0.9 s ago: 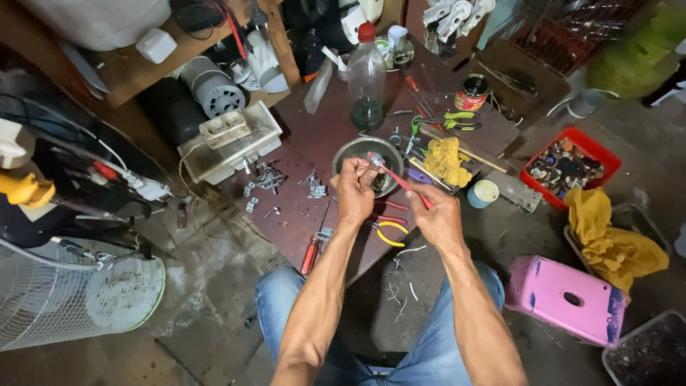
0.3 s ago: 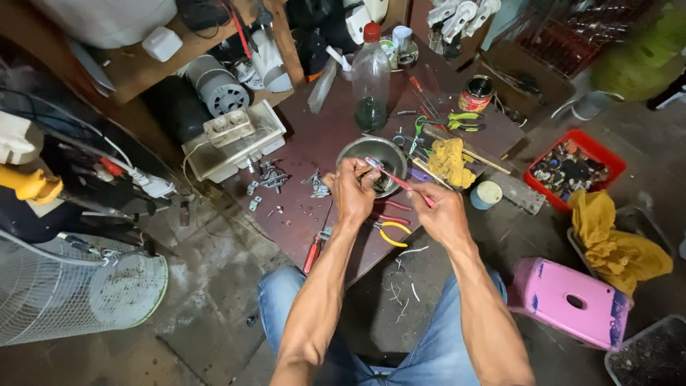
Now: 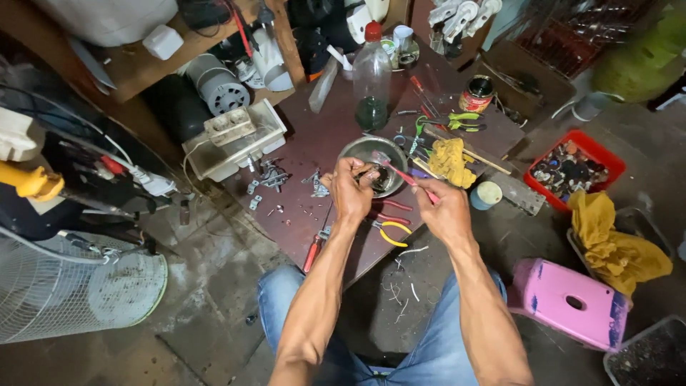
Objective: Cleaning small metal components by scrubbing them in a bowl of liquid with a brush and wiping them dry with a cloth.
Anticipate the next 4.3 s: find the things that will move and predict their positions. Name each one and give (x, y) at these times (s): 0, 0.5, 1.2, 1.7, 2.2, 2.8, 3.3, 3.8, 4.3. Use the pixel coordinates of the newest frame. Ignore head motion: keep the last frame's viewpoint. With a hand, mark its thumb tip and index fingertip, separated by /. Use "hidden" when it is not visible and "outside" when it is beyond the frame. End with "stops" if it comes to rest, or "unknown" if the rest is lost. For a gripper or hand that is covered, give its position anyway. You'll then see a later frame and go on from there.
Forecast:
clear plastic bottle with red cap and green liquid: (372, 81) (372, 81) (370, 76) (439, 85) (489, 152) (490, 133) (490, 128) (488, 136) (483, 151)
left hand: (379, 174)/(362, 167) (369, 168)/(358, 163) (363, 170)/(359, 159) (370, 170)/(367, 162) (384, 172)/(385, 165) (383, 173)/(386, 167) (380, 168)/(385, 163) (377, 167)/(384, 159) (383, 168)/(382, 156)
right hand: (416, 190)/(413, 182) (412, 186)/(405, 176) (355, 93)/(386, 63) (426, 120)/(463, 61) (461, 179)/(445, 150) (445, 151)/(437, 149) (444, 143)/(437, 142) (449, 148)/(433, 135) (456, 176)/(437, 133)

